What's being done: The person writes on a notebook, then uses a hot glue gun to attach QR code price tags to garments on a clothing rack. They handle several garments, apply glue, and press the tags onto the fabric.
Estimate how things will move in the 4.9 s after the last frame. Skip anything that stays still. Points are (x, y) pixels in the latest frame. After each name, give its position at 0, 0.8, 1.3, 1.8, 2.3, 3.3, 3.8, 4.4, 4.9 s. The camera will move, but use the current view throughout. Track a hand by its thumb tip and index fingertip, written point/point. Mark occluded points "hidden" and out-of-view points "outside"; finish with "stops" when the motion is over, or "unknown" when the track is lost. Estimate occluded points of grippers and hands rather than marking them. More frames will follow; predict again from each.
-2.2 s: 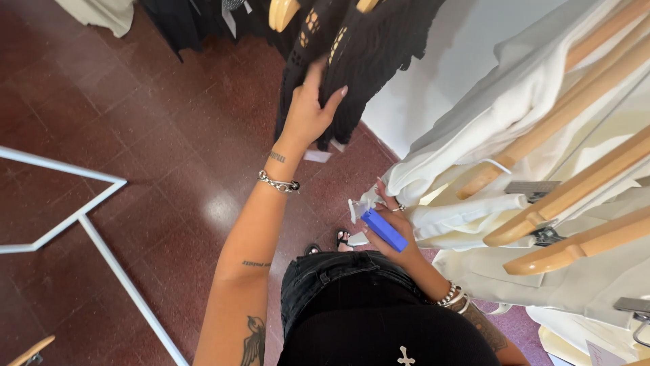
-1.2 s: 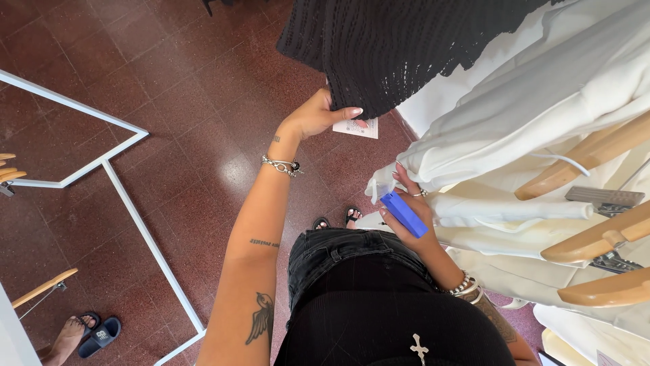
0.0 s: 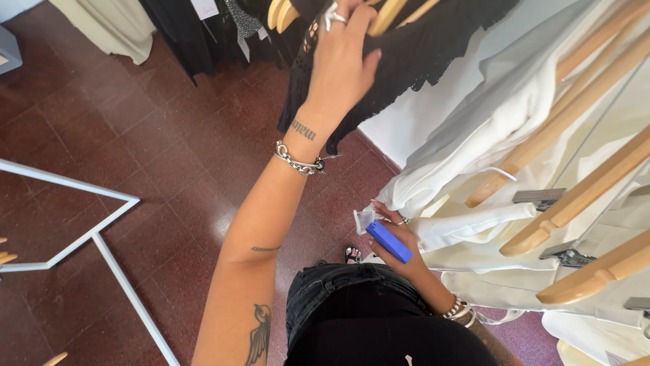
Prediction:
blue tagging gun: (389, 241) (384, 245) (389, 248) (412, 271) outside outside outside outside (472, 348)
black crochet top on hanger: (376, 76) (387, 61) stops
black crochet top on hanger: (442, 51) (484, 79) (503, 78) stops
white garment on clip hanger: (477, 224) (477, 224) (483, 222) (490, 216) (517, 236) (522, 233) (512, 245) stops
cream garment on clip hanger: (508, 280) (508, 280) (508, 280) (508, 280) (508, 280) (508, 280) (566, 288) (560, 278) (538, 294)
left hand: (377, 52)/(374, 17) (446, 100)/(472, 43) (631, 63)/outside outside outside outside outside outside (608, 81)/outside
right hand: (369, 242)/(367, 231) (366, 248)/(362, 237) (374, 251)/(373, 232) (401, 277)/(392, 256) outside outside outside outside (454, 356)/(422, 332)

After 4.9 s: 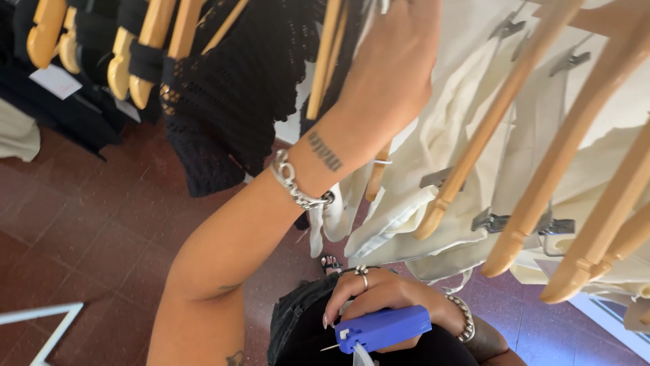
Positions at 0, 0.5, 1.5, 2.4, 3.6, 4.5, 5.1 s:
blue tagging gun: (384, 328) (366, 324) (327, 302) (308, 313) (215, 236) (248, 212) (253, 177)
black crochet top on hanger: (229, 102) (229, 102) (236, 103) (298, 108) (365, 117) stops
black tank top on hanger: (147, 66) (147, 66) (147, 66) (147, 66) (128, 81) (179, 76) (140, 81)
left hand: (408, 54)/outside (422, 80)/outside (185, 81)/(160, 51) (249, 119)/(238, 94) (154, 88)/(141, 70) (206, 114)/(201, 100) (187, 144)/(182, 149)
right hand: (365, 346)/(343, 333) (344, 342)/(331, 334) (321, 326)/(304, 320) (304, 337)/(291, 331) (213, 240)/(213, 232) (240, 217)/(244, 203) (242, 184)/(254, 160)

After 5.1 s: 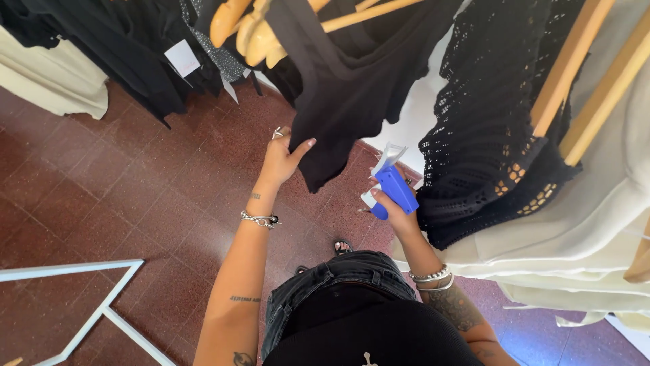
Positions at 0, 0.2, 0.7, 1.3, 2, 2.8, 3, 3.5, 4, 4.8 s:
blue tagging gun: (394, 190) (390, 198) (287, 269) outside outside outside outside hidden hidden hidden
black tank top on hanger: (350, 91) (362, 80) (421, 85) (421, 85) (421, 85) (421, 85) (421, 85) (421, 85) (421, 85) (400, 100)
left hand: (313, 141)/(305, 145) (311, 158)/(304, 155) (276, 299)/(273, 298) outside outside outside outside (143, 293)/(187, 329) (343, 207)/(344, 209) (351, 180)/(346, 158)
right hand: (371, 191)/(381, 167) (363, 200)/(364, 184) (284, 293)/(280, 287) outside outside (128, 281)/(126, 269) (257, 223)/(259, 219) (372, 172)/(376, 165) (403, 146)/(392, 143) (361, 177)/(357, 171)

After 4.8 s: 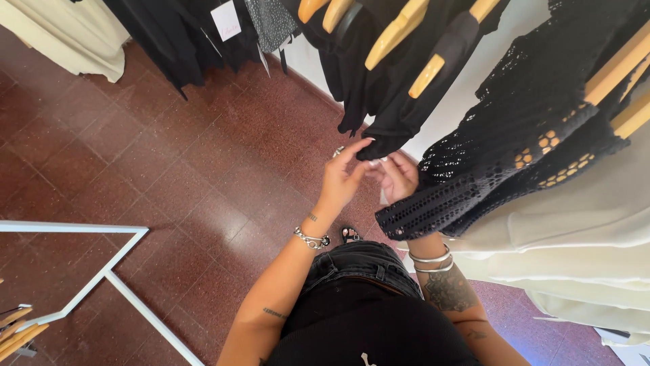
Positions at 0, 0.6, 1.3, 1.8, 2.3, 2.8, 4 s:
black tank top on hanger: (421, 91) (424, 84) (417, 82) (425, 84) (423, 89) (424, 81) (442, 70)
left hand: (371, 161)/(369, 138) (378, 180)/(369, 161) (371, 132)/(378, 138) (414, 168)/(403, 152) (391, 133)/(403, 142) (376, 122)/(387, 141) (369, 222)/(370, 214)
right hand: (380, 160)/(376, 154) (403, 163)/(402, 162) (455, 138)/(452, 135) (462, 127)/(458, 127) (445, 133)/(438, 146) (422, 156)/(444, 169) (392, 200)/(391, 178)

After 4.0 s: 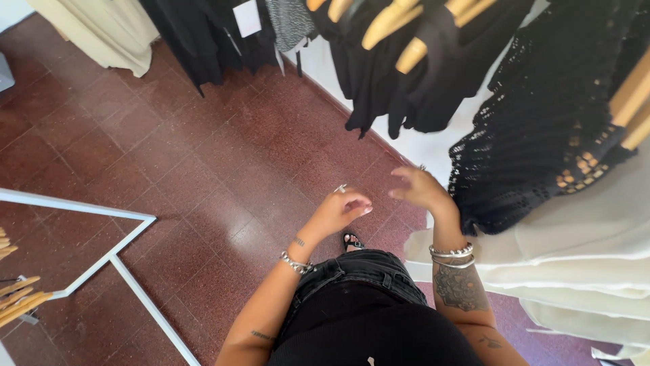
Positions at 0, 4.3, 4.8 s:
right hand: (392, 195)/(392, 174) outside outside

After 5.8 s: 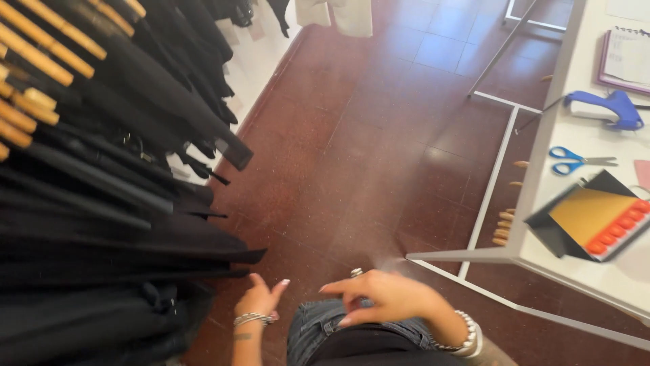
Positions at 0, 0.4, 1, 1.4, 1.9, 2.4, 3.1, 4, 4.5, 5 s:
left hand: (286, 280)/(253, 277) (326, 195)/(302, 182) (365, 86)/(353, 81) (394, 26)/(386, 22) (463, 21)/(464, 13) outside outside outside outside outside
right hand: (345, 325)/(321, 292) (390, 138)/(385, 114) outside outside outside outside outside outside outside outside

